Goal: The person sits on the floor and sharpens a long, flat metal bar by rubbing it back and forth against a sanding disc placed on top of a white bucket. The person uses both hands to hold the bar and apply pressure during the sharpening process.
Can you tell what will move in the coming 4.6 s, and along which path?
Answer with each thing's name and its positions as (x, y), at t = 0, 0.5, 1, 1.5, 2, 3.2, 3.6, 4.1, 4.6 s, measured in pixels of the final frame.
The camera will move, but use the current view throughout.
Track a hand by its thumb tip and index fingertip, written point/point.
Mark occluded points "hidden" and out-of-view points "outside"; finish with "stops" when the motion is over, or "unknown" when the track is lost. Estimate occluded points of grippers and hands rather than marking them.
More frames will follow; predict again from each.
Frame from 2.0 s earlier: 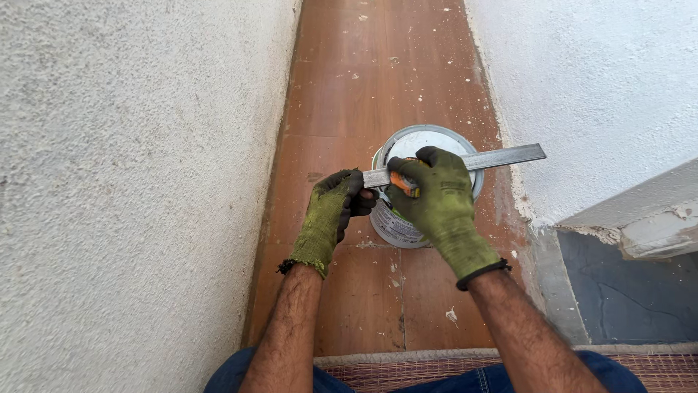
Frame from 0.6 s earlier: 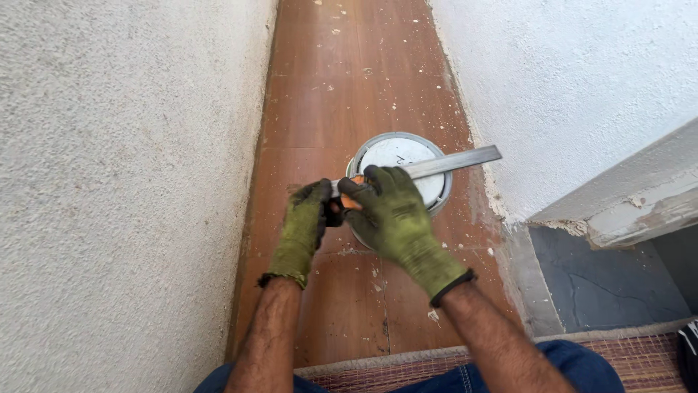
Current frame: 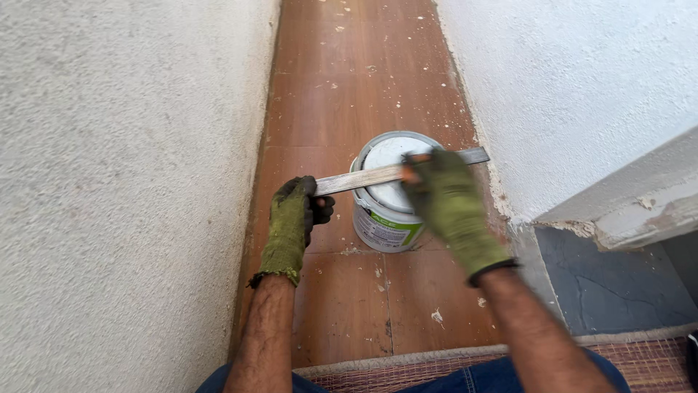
long flat metal bar: (397, 172) (382, 173) (390, 173) (395, 179) (396, 178) (402, 176) (399, 177) (388, 178) (388, 178)
orange sanding disc: (418, 170) (439, 166) (460, 162) (426, 176) (396, 185) (408, 175) (406, 176) (417, 175) hidden
left hand: (310, 178)/(319, 184) (315, 184)/(309, 175) (316, 198)/(321, 188) (336, 208)/(318, 184) (343, 197)/(341, 165) (343, 197)/(326, 159) (300, 169)/(308, 147) (320, 169)/(330, 155) (317, 172)/(339, 154)
right hand: (404, 181)/(407, 155) (433, 153)/(430, 138) (441, 164)/(445, 141) (405, 187)/(418, 152) (389, 196)/(393, 164) (386, 187)/(392, 155) (388, 187)/(392, 156) (427, 138)/(422, 130) (395, 169)/(391, 165)

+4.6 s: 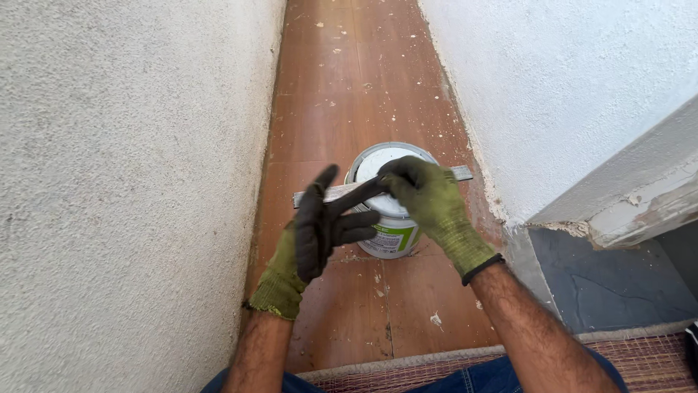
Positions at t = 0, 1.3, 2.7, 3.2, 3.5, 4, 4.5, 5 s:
orange sanding disc: hidden (352, 195) (388, 187) (426, 186) (418, 187) (427, 186) (415, 187) (420, 185)
left hand: (312, 185)/(333, 167) (298, 191)/(296, 179) (292, 184)/(307, 185) (306, 189)/(316, 192) (304, 191)/(314, 190) (325, 197)/(300, 187) (326, 196)/(309, 185) (322, 197)/(307, 186)
right hand: (385, 178)/(382, 175) (354, 211)/(351, 183) (371, 197)/(375, 173) (409, 193)/(413, 175) (405, 195)/(411, 174) (404, 194)/(411, 175) (394, 198)/(397, 183) (400, 195)/(402, 179)

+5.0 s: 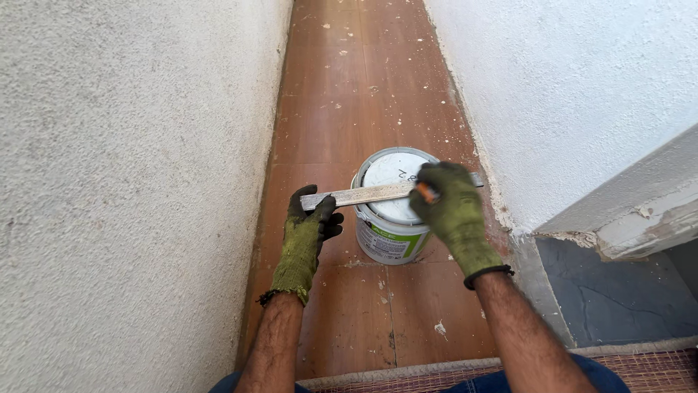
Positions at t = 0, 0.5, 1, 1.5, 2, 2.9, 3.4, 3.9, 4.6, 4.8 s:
orange sanding disc: (431, 191) (411, 197) (413, 205) (428, 205) (423, 193) (405, 200) (415, 211) (440, 201) (472, 196) (498, 191)
left hand: (330, 201)/(315, 190) (330, 200)/(316, 190) (325, 197)/(319, 190) (351, 221)/(353, 186) (346, 209)/(348, 200) (357, 207)/(341, 212) (363, 221)/(339, 209) (370, 218)/(336, 201) (365, 218)/(337, 216) (363, 219)/(340, 206)
right hand: (410, 201)/(412, 184) (394, 200)/(393, 183) (403, 208)/(402, 184) (416, 203)/(421, 188) (409, 195)/(415, 175) (394, 203)/(395, 181) (407, 206)/(408, 194) (429, 200)/(432, 185) (450, 202)/(454, 183) (474, 201)/(483, 176)

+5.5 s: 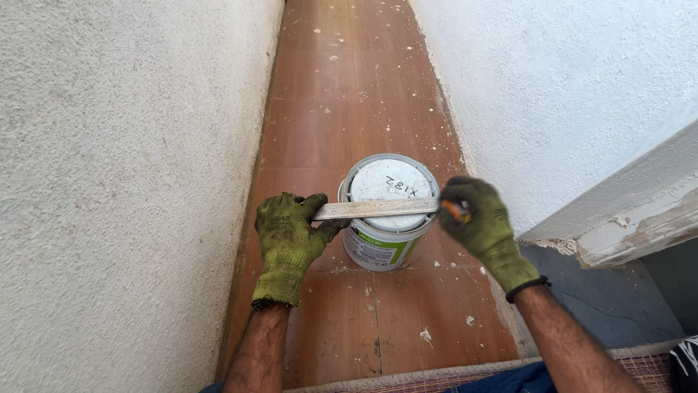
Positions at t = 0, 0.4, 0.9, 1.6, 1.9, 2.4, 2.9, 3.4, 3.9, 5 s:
orange sanding disc: (457, 210) (448, 209) (421, 216) (387, 217) (388, 214) (384, 214) (413, 198) (423, 199) (397, 198) (374, 205)
left hand: (349, 225)/(322, 206) (344, 228)/(321, 207) (346, 225)/(323, 204) (342, 221)/(328, 194) (356, 233)/(352, 194) (371, 239)/(365, 196) (362, 229)/(341, 190) (331, 232)/(293, 194) (335, 234)/(310, 190) (350, 240)/(334, 193)
right hand: (443, 212)/(446, 194) (430, 217)/(432, 200) (406, 222)/(407, 205) (378, 221)/(380, 198) (381, 222)/(383, 193) (379, 222)/(381, 189) (401, 205)/(409, 176) (405, 208)/(412, 186) (379, 208)/(383, 185) (365, 215)/(371, 190)

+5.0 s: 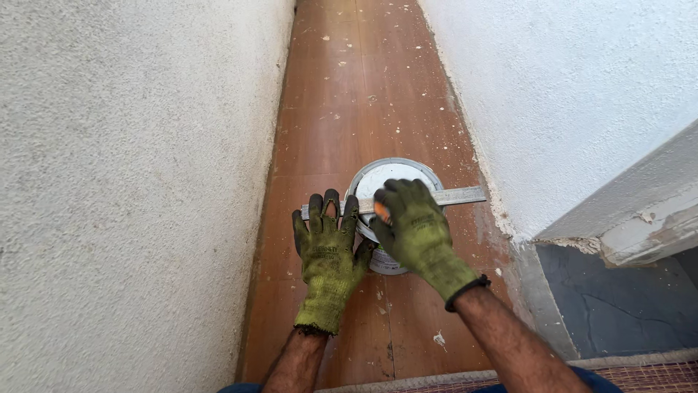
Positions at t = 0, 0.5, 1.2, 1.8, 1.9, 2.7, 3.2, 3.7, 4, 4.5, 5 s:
orange sanding disc: (388, 210) (390, 214) (425, 208) (408, 216) (436, 208) (402, 209) (406, 205) (430, 204) (392, 209) (328, 218) (345, 206)
left hand: (366, 245)/(348, 199) (367, 245)/(348, 195) (340, 227)/(334, 194) (358, 244)/(361, 196) (354, 237)/(343, 197) (323, 217)/(311, 198) (310, 208)/(313, 196) (272, 203)/(306, 195) (302, 207)/(308, 206) (287, 208)/(318, 203) (291, 201)/(313, 194)
right hand: (380, 219)/(384, 195) (381, 220)/(388, 197) (403, 219)/(409, 194) (388, 224)/(399, 199) (410, 213)/(425, 191) (374, 214)/(389, 191) (377, 209)/(387, 188) (406, 209)/(419, 188) (309, 226)/(313, 193) (319, 229)/(319, 200) (336, 223)/(333, 191)

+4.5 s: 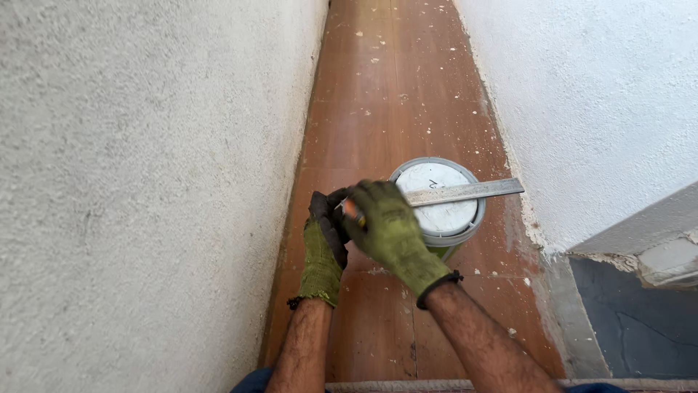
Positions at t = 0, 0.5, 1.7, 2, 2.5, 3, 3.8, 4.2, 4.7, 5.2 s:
orange sanding disc: (359, 211) (376, 200) (377, 210) (402, 207) (457, 208) (417, 197) (417, 202) (417, 202) (447, 196) (440, 204)
left hand: (315, 198)/(344, 196) (320, 191)/(340, 186) (329, 197)/(343, 182) (332, 195)/(340, 188) (350, 203)/(362, 208) (350, 198)/(364, 207) stops
right hand: (349, 220)/(351, 191) (366, 216)/(365, 184) (373, 231)/(357, 201) (396, 226)/(390, 192) (450, 222)/(440, 195) (410, 210)/(405, 187) (405, 219)/(406, 188) (405, 219)/(405, 188) (436, 211)/(439, 184) (433, 217)/(434, 191)

